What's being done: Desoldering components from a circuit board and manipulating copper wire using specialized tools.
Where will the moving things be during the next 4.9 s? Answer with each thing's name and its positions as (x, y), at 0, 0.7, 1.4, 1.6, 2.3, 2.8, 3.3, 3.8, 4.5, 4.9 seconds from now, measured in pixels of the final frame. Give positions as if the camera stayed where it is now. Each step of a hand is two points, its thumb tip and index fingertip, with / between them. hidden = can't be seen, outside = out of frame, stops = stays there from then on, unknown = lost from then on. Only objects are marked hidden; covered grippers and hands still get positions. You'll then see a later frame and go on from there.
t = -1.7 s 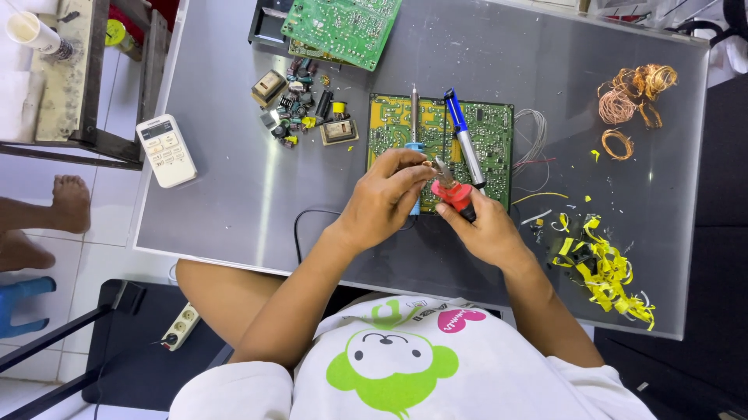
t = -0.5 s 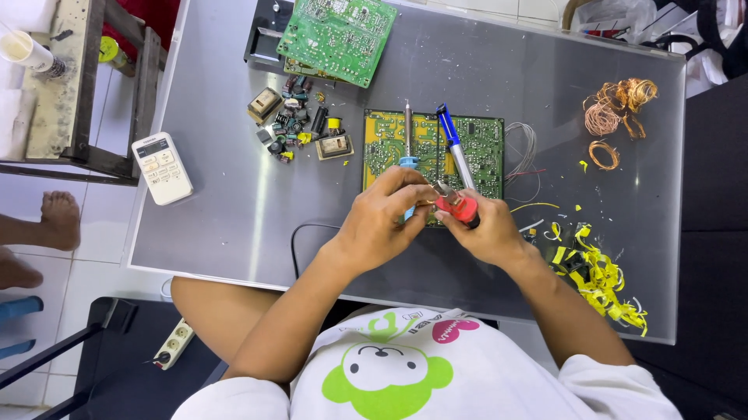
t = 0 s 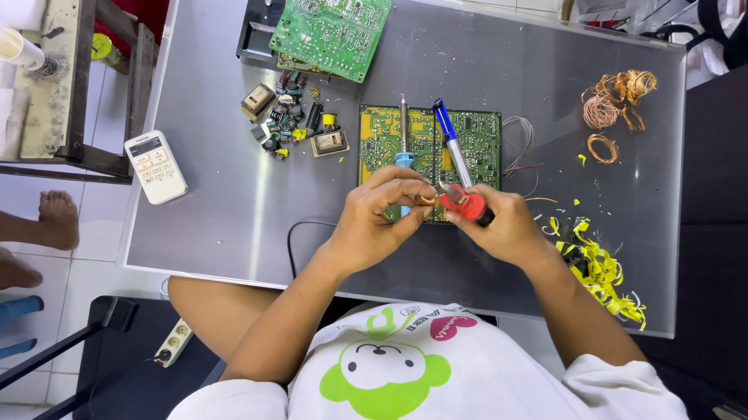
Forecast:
red-handled cutting pliers: (464, 203) (451, 209) (448, 208) (445, 209) (446, 209) (448, 208) (451, 212) (453, 218) (464, 221) (468, 221)
small copper wire coil: (428, 199) (429, 196) (426, 198) (424, 197) (424, 196) (425, 195) (429, 198) (434, 205) (434, 211) (438, 215)
left hand: (426, 206)/(434, 190) (428, 200)/(433, 188) (425, 200)/(432, 189) (422, 200)/(429, 190) (423, 200)/(428, 189) (425, 198)/(430, 188) (427, 201)/(434, 192) (431, 208)/(438, 200) (432, 210)/(442, 207) (436, 220)/(442, 213)
right hand: (451, 216)/(464, 202) (429, 221)/(434, 209) (429, 222)/(427, 202) (427, 224)/(426, 203) (427, 222)/(427, 211) (430, 223)/(429, 207) (423, 235)/(431, 222) (424, 231)/(437, 236) (439, 231)/(456, 233) (448, 230)/(462, 227)

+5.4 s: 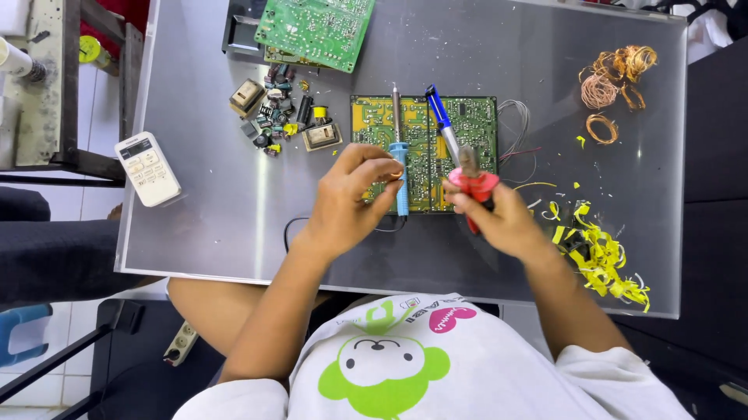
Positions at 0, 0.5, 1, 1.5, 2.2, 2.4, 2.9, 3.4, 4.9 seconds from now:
red-handled cutting pliers: (473, 186) (436, 191) (531, 163) (547, 157) (534, 157) stops
small copper wire coil: (395, 174) (396, 163) (387, 147) (400, 155) (418, 171) (418, 179) (418, 182) (420, 176) (420, 171)
left hand: (393, 178)/(399, 167) (398, 170)/(400, 143) (382, 152)/(385, 136) (393, 160)/(392, 150) (425, 183)/(414, 153) (421, 188)/(418, 162) (417, 186)/(421, 168) (423, 192)/(416, 157) (424, 184)/(418, 158)
right hand: (449, 197)/(446, 183) (419, 209)/(423, 188) (513, 170)/(523, 165) (539, 158)/(542, 154) (460, 166)/(456, 149) (429, 173)/(423, 158) (430, 175)/(431, 173) (433, 166)/(429, 164) (431, 176)/(427, 179)

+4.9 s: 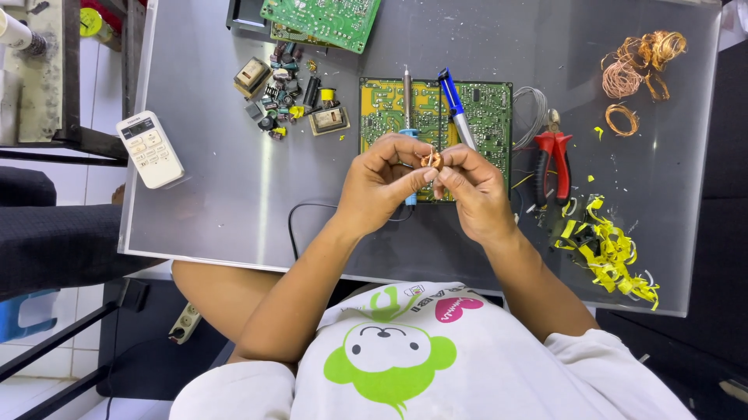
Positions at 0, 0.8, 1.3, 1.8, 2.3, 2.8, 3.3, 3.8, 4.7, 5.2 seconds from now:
left hand: (435, 174)/(430, 147) (430, 172)/(426, 144) (433, 171)/(433, 145) (427, 178)/(428, 153) (423, 171)/(419, 146) (439, 183)/(435, 155) (437, 180)/(432, 147) (432, 176)/(427, 149) (418, 177)/(426, 160) (426, 179)/(427, 154)
right hand: (442, 166)/(438, 169) (439, 162)/(439, 150) (460, 148)/(454, 148) (446, 159)/(448, 181) (437, 180)/(440, 164) (437, 178)/(436, 177) (448, 173)/(445, 170) (441, 169)/(438, 168) (436, 171)/(437, 175) (490, 162)/(484, 202)

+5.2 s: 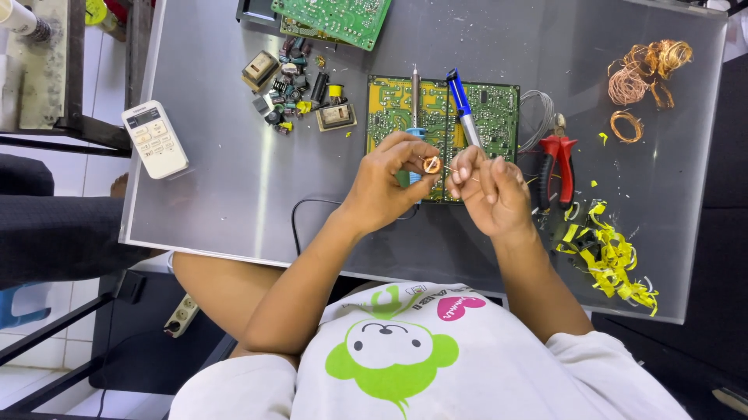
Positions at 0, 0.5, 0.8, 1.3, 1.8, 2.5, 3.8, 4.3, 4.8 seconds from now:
left hand: (434, 176)/(436, 151) (431, 172)/(432, 143) (437, 178)/(436, 149) (441, 181)/(445, 152) (429, 181)/(435, 158) (423, 181)/(428, 158) (430, 175)/(429, 148) (427, 166)/(426, 137) (431, 175)/(435, 150)
right hand: (498, 161)/(491, 201) (447, 177)/(443, 170) (450, 175)/(447, 172) (446, 174)/(445, 174) (444, 168)/(446, 165) (448, 165)/(449, 178) (442, 177)/(440, 173) (436, 187)/(433, 180) (442, 170)/(445, 155)

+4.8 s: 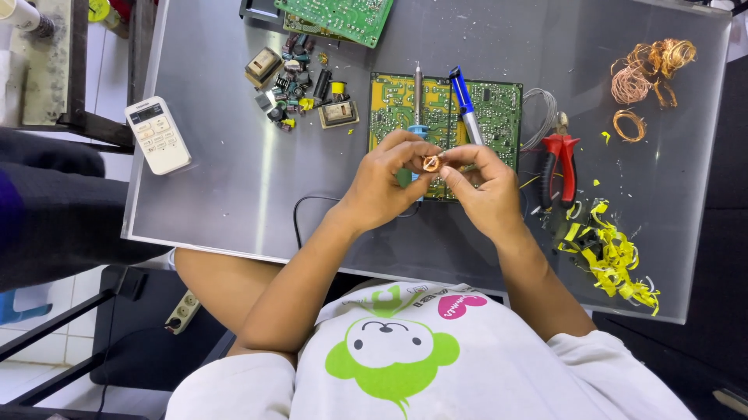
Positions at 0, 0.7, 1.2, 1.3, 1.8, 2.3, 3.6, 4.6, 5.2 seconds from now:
small copper wire coil: (431, 163) (429, 166) (423, 161) (422, 154) (426, 148) (434, 151) (430, 158) (421, 158) (409, 140)
left hand: (432, 173)/(437, 148) (427, 176)/(432, 154) (423, 172)/(426, 150) (421, 166)/(425, 142) (432, 161)/(429, 136) (437, 163)/(434, 139) (432, 169)/(432, 150) (421, 171)/(424, 151) (411, 153)/(410, 129)
right hand: (443, 168)/(446, 153) (470, 165)/(471, 173) (503, 160)/(490, 165) (529, 151)/(491, 190) (440, 172)/(438, 167) (438, 160)/(438, 160) (443, 144)/(445, 140) (463, 166)/(459, 146) (473, 155)/(456, 179)

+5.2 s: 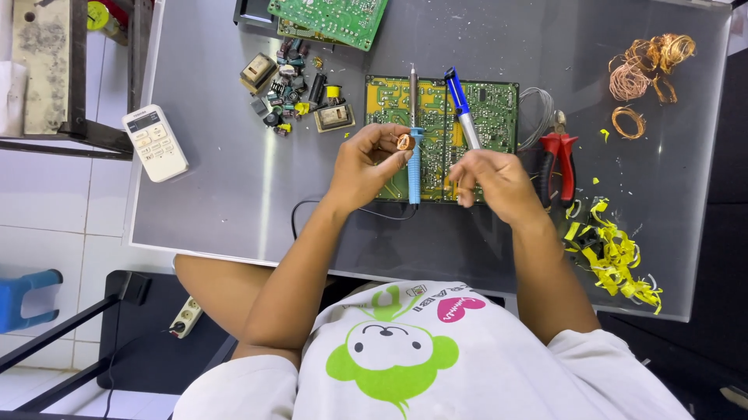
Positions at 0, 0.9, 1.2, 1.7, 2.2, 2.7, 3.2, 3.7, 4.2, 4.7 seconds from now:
small copper wire coil: (404, 142) (423, 154) (421, 152) (424, 151) (429, 148) (432, 156) (428, 154) (407, 140) (409, 139) (430, 167)
left hand: (407, 155)/(405, 132) (424, 168)/(424, 139) (416, 148)/(423, 133) (420, 148)/(424, 131) (431, 158)/(427, 135) (435, 168)/(430, 144) (431, 160)/(432, 141) (414, 149)/(408, 125) (412, 148)/(405, 125) (427, 180)/(433, 151)
right hand: (469, 157)/(452, 181) (442, 159)/(439, 156) (440, 156)/(436, 153) (445, 156)/(442, 148) (441, 157)/(439, 153) (446, 158)/(442, 157) (445, 163)/(441, 156) (452, 184)/(437, 167) (444, 183)/(434, 176) (459, 136)/(451, 133)

